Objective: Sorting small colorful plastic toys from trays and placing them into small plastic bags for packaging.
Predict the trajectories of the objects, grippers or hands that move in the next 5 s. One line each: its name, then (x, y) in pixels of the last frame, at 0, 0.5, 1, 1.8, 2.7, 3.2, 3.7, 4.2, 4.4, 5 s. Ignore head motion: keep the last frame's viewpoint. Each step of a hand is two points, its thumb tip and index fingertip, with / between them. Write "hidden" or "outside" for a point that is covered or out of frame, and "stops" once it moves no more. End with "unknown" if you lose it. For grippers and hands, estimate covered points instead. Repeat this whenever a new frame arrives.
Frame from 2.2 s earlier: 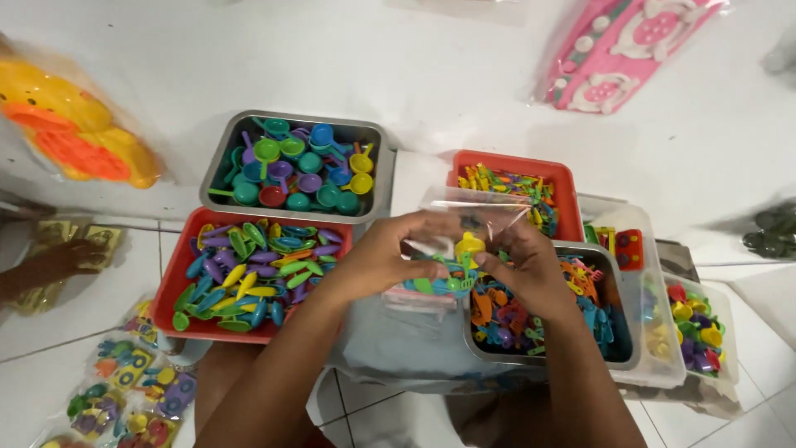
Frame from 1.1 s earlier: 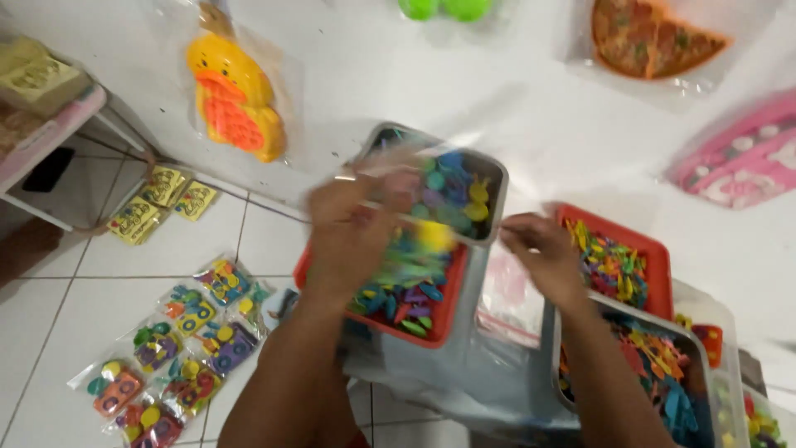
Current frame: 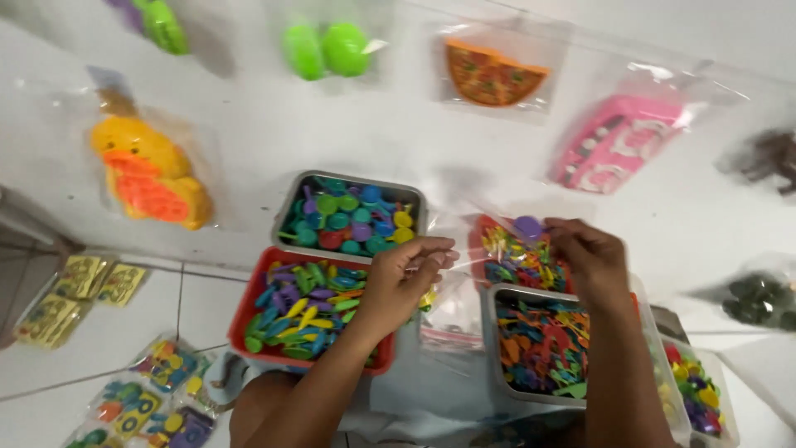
clear plastic bag of small toys: (448, 259) (528, 287) (501, 292) (484, 296) (468, 290) (463, 285) (472, 294) (292, 247) (268, 253) (405, 275)
purple toy pan: (527, 228) (580, 255) (539, 265) (531, 262) (471, 285) (441, 305) (446, 284) (247, 239) (228, 247) (375, 269)
left hand: (438, 257)/(451, 243) (499, 287)/(517, 263) (489, 279)/(503, 269) (490, 283)/(494, 272) (467, 257)/(480, 252) (465, 256)/(475, 243) (469, 291)/(477, 270) (274, 229)/(271, 206) (255, 234)/(253, 212) (400, 263)/(404, 239)
right hand: (556, 236)/(551, 224) (621, 265)/(628, 250) (581, 264)/(576, 250) (569, 259)/(563, 250) (490, 255)/(489, 238) (462, 312)/(464, 292) (486, 293)/(492, 286) (368, 319)/(361, 308) (346, 324)/(332, 307) (478, 288)/(484, 266)

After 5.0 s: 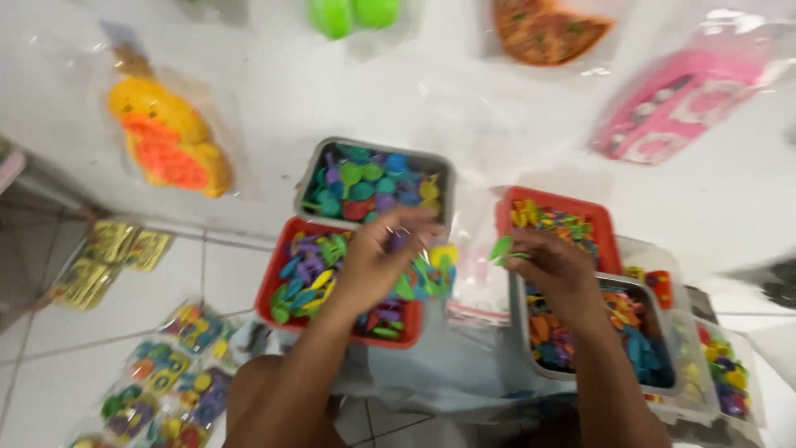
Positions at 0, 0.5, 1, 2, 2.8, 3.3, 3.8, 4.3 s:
clear plastic bag of small toys: (433, 249) (527, 269) (529, 265) (522, 272) (510, 267) (510, 266) (513, 263) (516, 258)
purple toy pan: (400, 241) hidden hidden hidden hidden (485, 293) stops
green toy vegetable piece: (501, 249) (625, 230) (571, 239) (560, 251) (546, 253) (546, 256) (501, 288) (511, 284)
left hand: (428, 236)/(431, 211) (510, 285)/(524, 272) (525, 293)/(532, 265) (525, 267)/(532, 260) (514, 251)/(527, 240) (511, 255)/(524, 239) (515, 249)/(527, 238) (501, 245)/(512, 236)
right hand: (506, 264)/(513, 241) (641, 247)/(659, 226) (589, 250)/(592, 234) (581, 261)/(581, 249) (560, 260)/(562, 238) (564, 264)/(574, 237) (510, 296)/(524, 255) (537, 269)/(536, 247)

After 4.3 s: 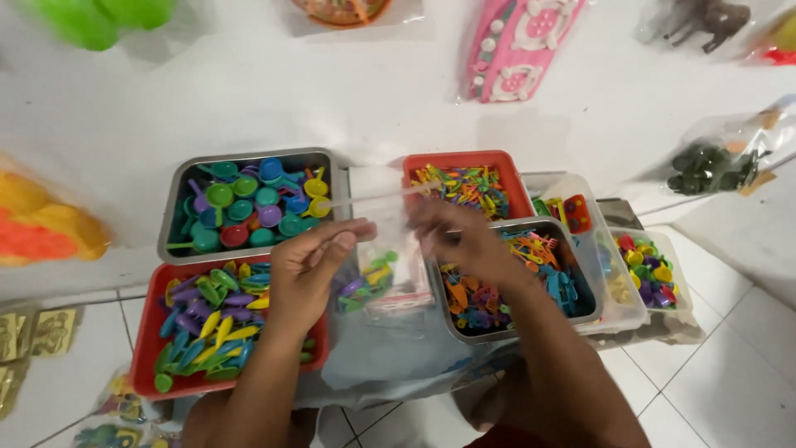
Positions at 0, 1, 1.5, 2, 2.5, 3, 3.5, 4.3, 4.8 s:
clear plastic bag of small toys: (377, 246) (358, 242) (345, 240) (333, 243) (330, 247) (339, 247) (325, 250) (357, 247) (360, 254)
purple toy pan: (352, 287) (340, 287) (324, 291) hidden hidden hidden (305, 295) (335, 280) (335, 285)
green toy vegetable piece: (378, 275) (358, 268) hidden hidden hidden hidden hidden hidden hidden
small purple toy utensil: hidden hidden (417, 186) (328, 195) (354, 197) (356, 213) (332, 220) (362, 229) hidden
left hand: (356, 237)/(368, 223) (342, 224)/(353, 212) (334, 222)/(343, 206) (339, 231)/(340, 213) (344, 239)/(344, 216) (350, 242)/(349, 214) (327, 230)/(333, 207) (324, 223)/(333, 207) (347, 232)/(354, 217)
right hand: (416, 246)/(412, 222) (458, 197)/(454, 186) (424, 196)/(407, 168) (356, 191)/(339, 188) (388, 202)/(371, 190) (380, 203)/(361, 195) (346, 203)/(333, 188) (400, 232)/(395, 225) (379, 278)/(378, 250)

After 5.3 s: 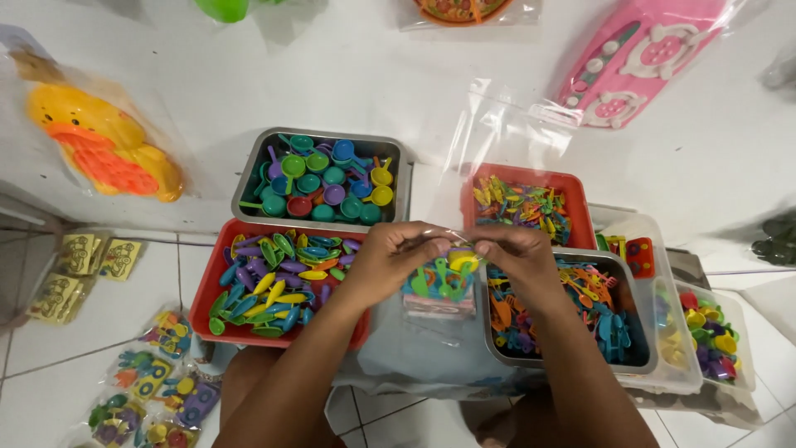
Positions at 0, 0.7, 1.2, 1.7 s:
purple toy pan: (422, 261) (440, 252) (434, 248) (431, 244)
left hand: (443, 248)/(453, 237) (439, 237)/(446, 225) (435, 235)/(434, 223) (435, 229)/(432, 219)
right hand: (480, 243)/(473, 225) (492, 243)/(483, 235) (495, 240)/(491, 232) (487, 240)/(491, 232)

